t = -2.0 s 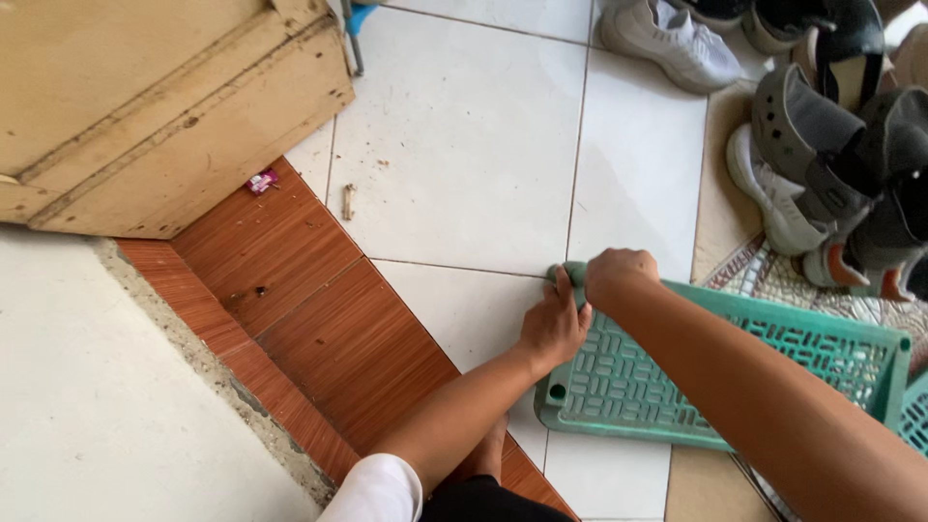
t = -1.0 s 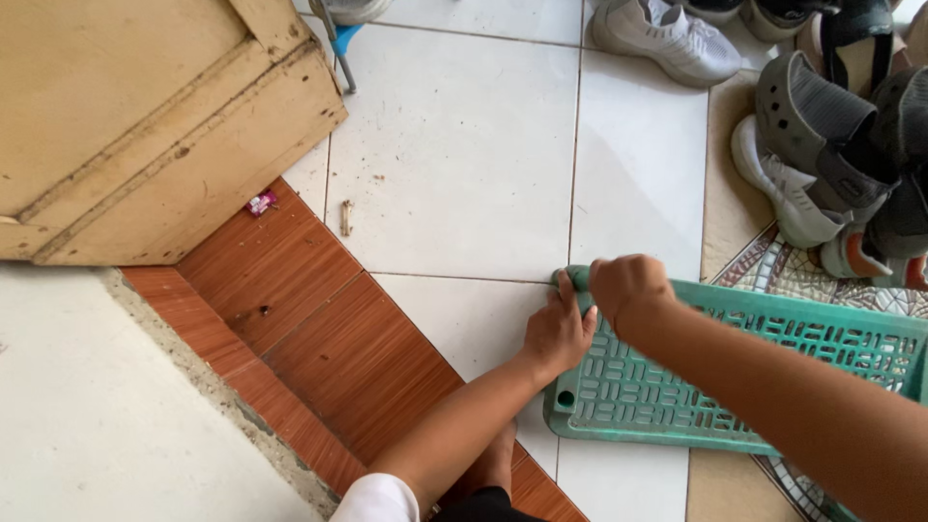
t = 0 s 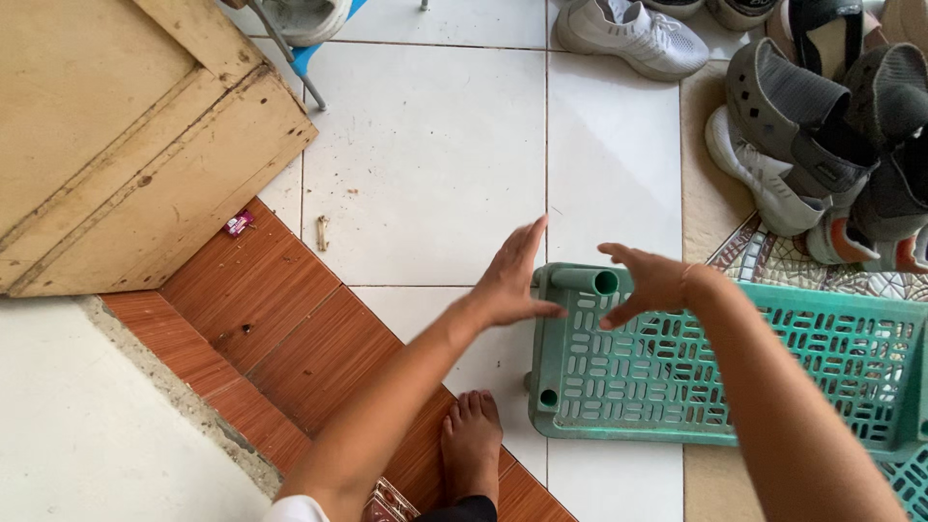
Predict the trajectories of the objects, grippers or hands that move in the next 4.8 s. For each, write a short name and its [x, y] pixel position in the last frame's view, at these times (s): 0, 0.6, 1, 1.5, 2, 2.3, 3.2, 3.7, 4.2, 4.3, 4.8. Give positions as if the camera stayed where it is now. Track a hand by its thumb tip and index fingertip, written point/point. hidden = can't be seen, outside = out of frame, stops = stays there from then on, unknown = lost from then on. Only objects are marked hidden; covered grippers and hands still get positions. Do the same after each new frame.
green perforated plastic shelf tray: [732, 362] [751, 361] [756, 369] [741, 367] [748, 371] [741, 368] [741, 376] [741, 373] [736, 377] [731, 374] [740, 443]
green plastic tube: [584, 280] [580, 271] [583, 272] [562, 266] [568, 275] [559, 262] [576, 279] [564, 258] [568, 282] [548, 271] [784, 443]
left hand: [567, 323]/[545, 223] [607, 261]/[586, 276] [615, 284]/[609, 251] [599, 247]/[579, 271] [587, 290]/[573, 285] [592, 249]/[570, 274] [626, 289]/[602, 271] [605, 241]/[578, 266] [610, 280]/[599, 256] [598, 285]/[587, 257] [787, 474]/[910, 477]
right hand: [601, 326]/[605, 242] [570, 302]/[584, 261] [561, 310]/[584, 262] [563, 302]/[577, 266] [558, 310]/[576, 265] [558, 303]/[573, 266] [564, 305]/[574, 274] [553, 316]/[574, 265] [576, 301]/[603, 256] [600, 306]/[633, 276] [817, 480]/[758, 447]

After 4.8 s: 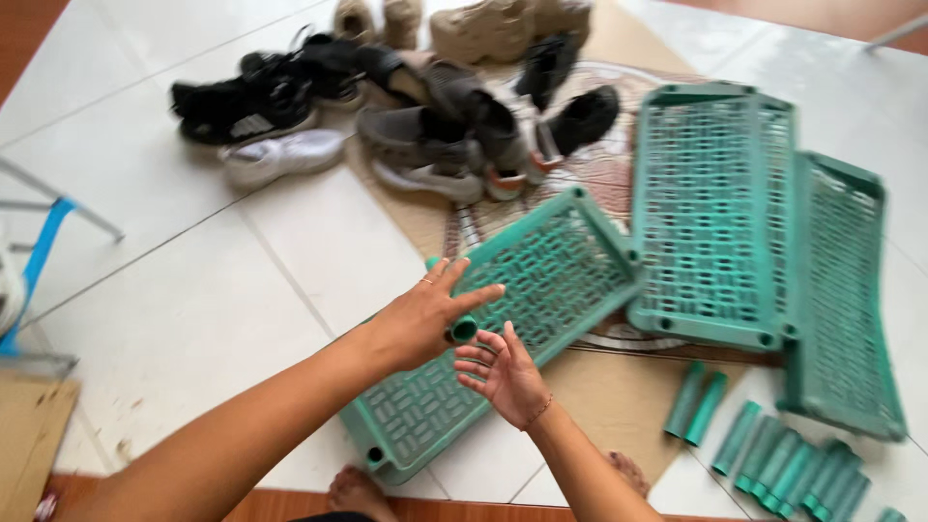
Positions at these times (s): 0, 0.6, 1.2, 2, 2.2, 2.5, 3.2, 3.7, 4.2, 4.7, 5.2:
green perforated plastic shelf tray: [493, 331] [493, 331] [493, 331] [493, 331] [493, 331] [493, 331] [493, 331] [493, 331] [493, 331] [493, 331] [472, 303]
green plastic tube: [458, 325] [713, 397] [749, 427] hidden hidden hidden hidden hidden hidden hidden hidden
white and blue cloth rag: hidden hidden hidden hidden hidden hidden hidden hidden hidden [228, 203] [456, 314]
left hand: [459, 341]/[496, 293] [633, 478]/[626, 399] [574, 456]/[546, 400] [478, 315]/[518, 314] [337, 248]/[399, 252] [108, 211]/[156, 216] outside outside outside [363, 248]/[359, 245] [273, 327]/[279, 328]
right hand: [505, 329]/[476, 337] [703, 390]/[699, 394] [738, 438]/[753, 447] [504, 381]/[477, 330] [403, 364]/[396, 292] [387, 362]/[408, 329] [342, 287]/[352, 271] [333, 199]/[351, 194] [335, 192]/[358, 195] [357, 224]/[338, 241] [507, 282]/[498, 286]

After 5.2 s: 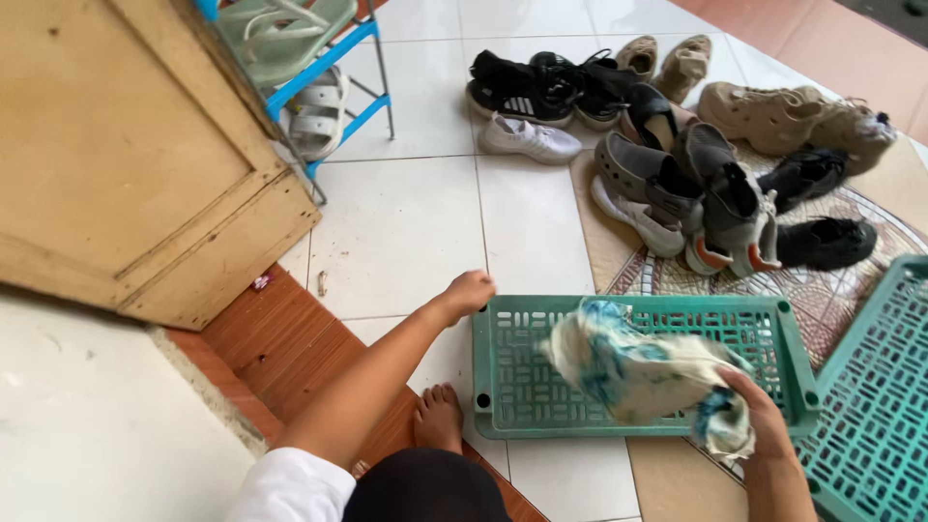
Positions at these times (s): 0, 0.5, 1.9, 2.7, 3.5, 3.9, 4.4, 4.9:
green perforated plastic shelf tray: [641, 365] [641, 351] [645, 347] [621, 356] [617, 341] [646, 342] [629, 332] [596, 328]
white and blue cloth rag: [645, 370] [565, 320] [559, 272] [563, 290] [493, 369] [721, 385] [663, 379] [628, 362]
left hand: [497, 292]/[494, 294] [467, 308]/[466, 302] [467, 293]/[483, 303] [471, 297]/[473, 308] [491, 300]/[476, 302] [507, 306]/[490, 295] [500, 303]/[484, 291] [486, 300]/[475, 287]
right hand: [720, 372]/[701, 370] [554, 343]/[561, 327] [538, 293]/[538, 281] [563, 312]/[570, 312] [500, 390]/[503, 376] [707, 392]/[718, 395] [661, 397]/[668, 391] [624, 378]/[623, 369]

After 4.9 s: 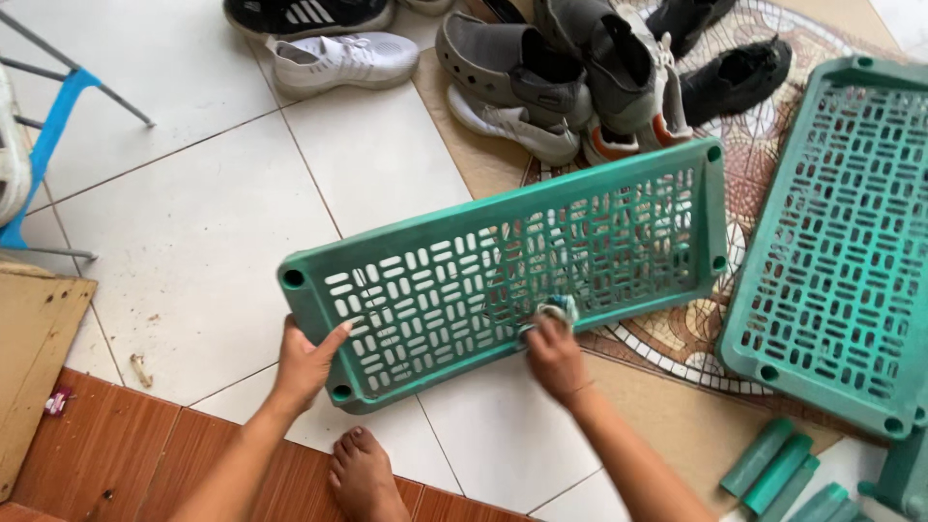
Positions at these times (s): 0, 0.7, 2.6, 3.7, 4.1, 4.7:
green perforated plastic shelf tray: [510, 276] [511, 281] [539, 273] [524, 261] [531, 261] [533, 258]
white and blue cloth rag: [552, 315] [706, 285] [474, 350] [476, 349] [410, 329] [480, 334]
left hand: [350, 326]/[332, 309] [345, 329]/[325, 307] [370, 306]/[341, 309] [331, 301]/[338, 314] [342, 301]/[350, 311] [344, 309]/[360, 318]
right hand: [553, 335]/[549, 326] [661, 309]/[667, 301] [480, 352]/[483, 329] [436, 376]/[433, 364] [421, 315]/[420, 294] [459, 367]/[472, 369]

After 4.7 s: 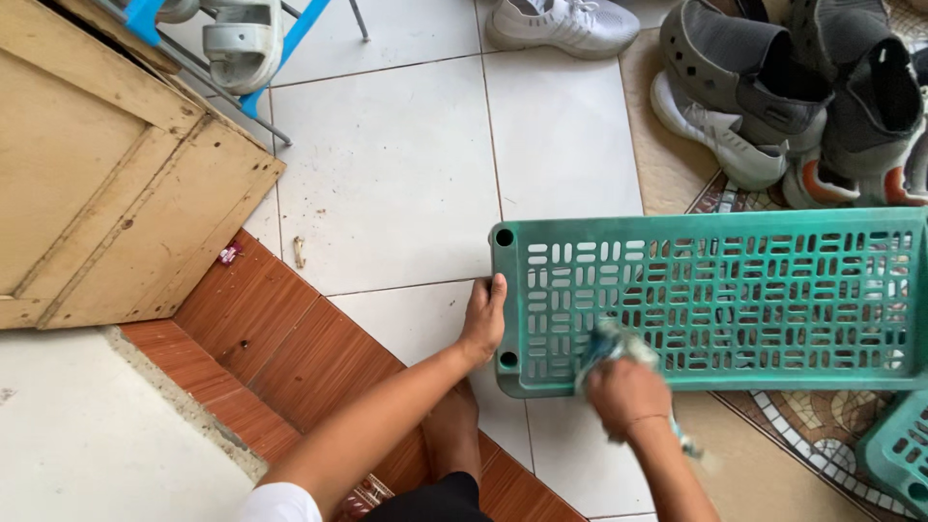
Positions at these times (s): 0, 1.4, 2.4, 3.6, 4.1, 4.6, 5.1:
green perforated plastic shelf tray: [718, 302] [727, 307] [754, 314] [681, 318] [692, 325] [653, 332] [644, 328]
white and blue cloth rag: [621, 355] [561, 320] [660, 353] [652, 340] [615, 294] [919, 301] [921, 320]
left hand: [498, 281]/[503, 294] [497, 279]/[505, 290] [534, 315]/[517, 292] [503, 316]/[492, 293] [551, 351]/[554, 286] [504, 373]/[542, 308] [734, 445]/[809, 361]
right hand: [589, 379]/[598, 385] [510, 340]/[525, 311] [646, 400]/[627, 380] [679, 368]/[675, 369] [607, 335]/[593, 305] [882, 370]/[920, 321] [886, 369]/[899, 354]

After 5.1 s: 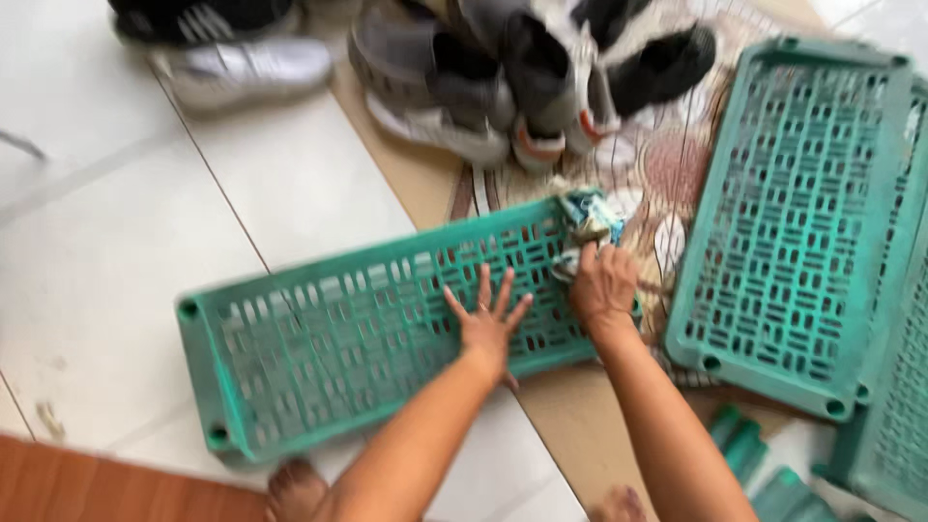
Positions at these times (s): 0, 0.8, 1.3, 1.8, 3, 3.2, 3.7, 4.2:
green perforated plastic shelf tray: [406, 328] [406, 327] [406, 330] [404, 325] [410, 321] [416, 313] [445, 311] [450, 303]
white and blue cloth rag: [592, 225] [595, 284] [631, 291] [604, 322] [535, 319] [610, 273] [585, 296] [372, 357]
left hand: [513, 389]/[534, 292] [514, 390]/[531, 298] [514, 392]/[532, 298] [513, 387]/[530, 294] [489, 377]/[514, 302] [434, 317]/[435, 270] [253, 381]/[242, 380] [207, 358]/[256, 355]
right hand: [590, 271]/[592, 256] [585, 316]/[585, 309] [619, 331]/[618, 311] [626, 322]/[625, 324] [559, 336]/[560, 329] [596, 313]/[608, 306] [626, 327]/[633, 316] [433, 354]/[422, 337]

